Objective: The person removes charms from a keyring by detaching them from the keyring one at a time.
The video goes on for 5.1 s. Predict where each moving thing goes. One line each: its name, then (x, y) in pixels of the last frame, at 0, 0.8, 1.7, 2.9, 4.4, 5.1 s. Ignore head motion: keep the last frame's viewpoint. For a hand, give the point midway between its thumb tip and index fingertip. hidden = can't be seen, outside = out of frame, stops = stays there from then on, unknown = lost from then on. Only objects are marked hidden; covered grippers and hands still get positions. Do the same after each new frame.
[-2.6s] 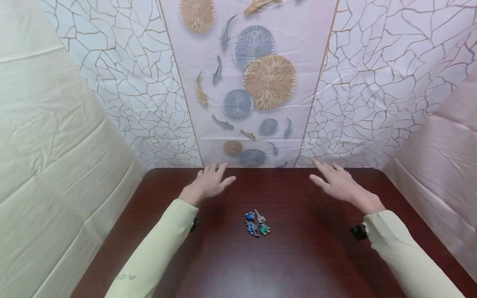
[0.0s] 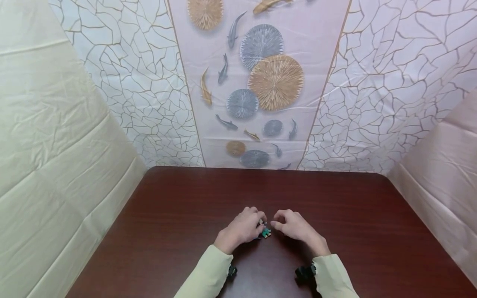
keyring with key and blue charms: (262, 225) (263, 229) (261, 230) (263, 211) (276, 218) (275, 220)
green charm: (266, 233) (264, 235) hidden (270, 211) (288, 218) (287, 220)
left hand: (269, 223) (265, 227) (266, 218) (269, 200) (276, 209) (280, 210)
right hand: (276, 221) (271, 230) (266, 225) (273, 202) (281, 202) (280, 203)

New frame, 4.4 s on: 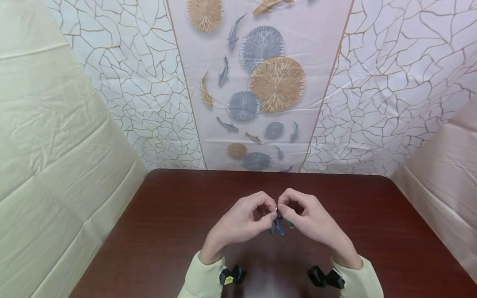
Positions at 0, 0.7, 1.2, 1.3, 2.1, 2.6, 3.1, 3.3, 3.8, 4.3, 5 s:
keyring with key and blue charms: (277, 223) (277, 225) (276, 228) (275, 229) (276, 232) (270, 230) (273, 230) stops
green charm: (290, 223) (289, 226) (290, 227) (290, 228) (291, 236) hidden hidden hidden hidden hidden hidden
right hand: (283, 206) (282, 207) (284, 208) (283, 210) (281, 217) (279, 229) (283, 229) stops

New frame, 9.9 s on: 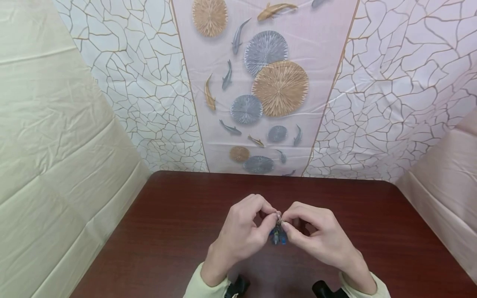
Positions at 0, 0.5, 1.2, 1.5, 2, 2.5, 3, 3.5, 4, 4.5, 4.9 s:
green charm: hidden hidden hidden hidden hidden hidden hidden hidden (341, 236) (356, 230) (363, 232)
right hand: (286, 226) (288, 226) (290, 228) (289, 229) (290, 228) (289, 228) (290, 228) (308, 223) (333, 217) (355, 217) (363, 222)

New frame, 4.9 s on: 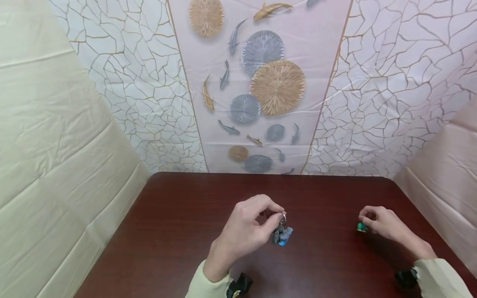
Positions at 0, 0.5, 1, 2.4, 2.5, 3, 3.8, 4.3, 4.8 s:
keyring with key and blue charms: (282, 232) (275, 227) (274, 227) (277, 222) (277, 223) (277, 220) (271, 219) stops
left hand: (286, 213) (279, 209) (278, 208) (279, 206) (280, 206) (279, 203) (276, 201) stops
right hand: (362, 218) (360, 219) (361, 213) (316, 208) (313, 209) (295, 216) (276, 217) (286, 213) (282, 213)

